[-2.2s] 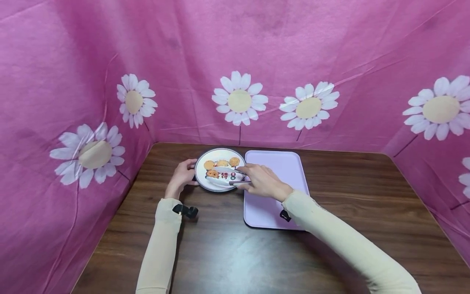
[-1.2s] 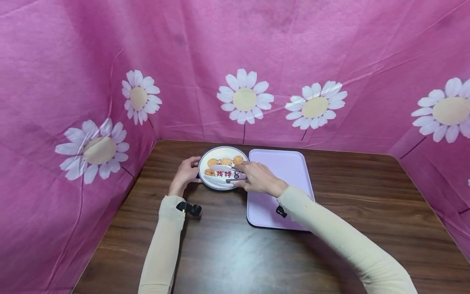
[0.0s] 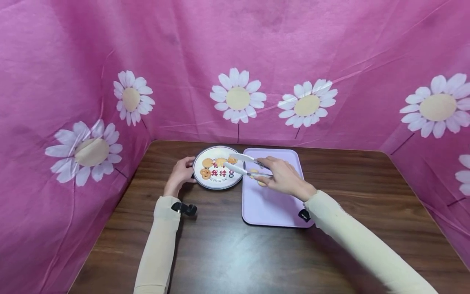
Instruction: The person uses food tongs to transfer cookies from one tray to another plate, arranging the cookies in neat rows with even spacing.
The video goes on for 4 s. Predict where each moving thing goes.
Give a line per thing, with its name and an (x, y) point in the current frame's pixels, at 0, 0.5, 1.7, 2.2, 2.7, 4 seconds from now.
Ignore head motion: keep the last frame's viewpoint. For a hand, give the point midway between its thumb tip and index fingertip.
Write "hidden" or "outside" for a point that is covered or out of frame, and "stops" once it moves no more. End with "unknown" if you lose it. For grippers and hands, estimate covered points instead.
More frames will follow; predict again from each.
white-tipped metal food tongs: (250, 167) (272, 171) (285, 187) (286, 188) (287, 188) (265, 176)
pale round cookie: (262, 182) (262, 182) (262, 182) (264, 181) (264, 181) (243, 170)
right hand: (260, 171) (282, 176) (296, 190) (297, 192) (297, 192) (274, 179)

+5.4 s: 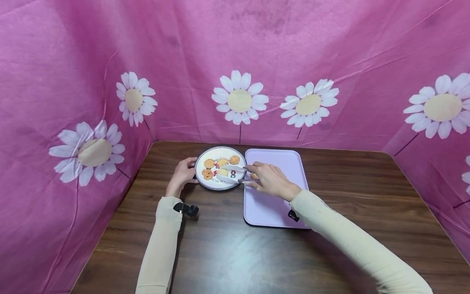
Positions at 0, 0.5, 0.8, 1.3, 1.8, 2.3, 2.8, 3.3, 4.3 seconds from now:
white-tipped metal food tongs: (242, 176) (242, 175) (241, 175) (245, 171) (261, 171) (274, 172) (282, 177) (278, 182) (277, 183)
right hand: (250, 177) (249, 177) (250, 176) (257, 175) (271, 175) (283, 177) (291, 180) (289, 184) (287, 185)

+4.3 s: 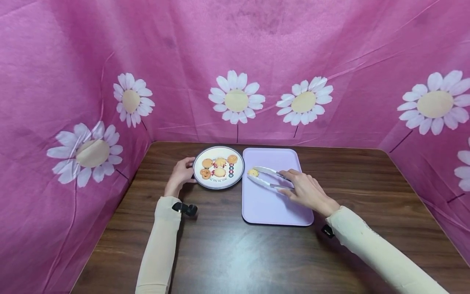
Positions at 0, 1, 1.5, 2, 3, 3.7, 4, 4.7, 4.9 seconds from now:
white-tipped metal food tongs: (275, 180) (268, 173) (258, 172) (253, 171) (251, 170) (268, 167) (281, 167) (312, 172) (321, 173)
yellow round cookie: (253, 172) (247, 165) (238, 168) (234, 168) stops
right hand: (284, 183) (277, 176) (267, 175) (261, 174) (260, 174) (277, 171) (292, 171) (325, 175) (331, 176)

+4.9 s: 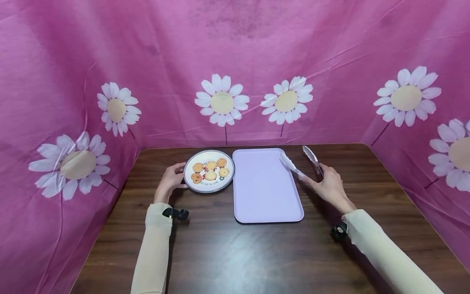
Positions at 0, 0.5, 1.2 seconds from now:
right hand: (317, 171) (325, 172) (329, 170)

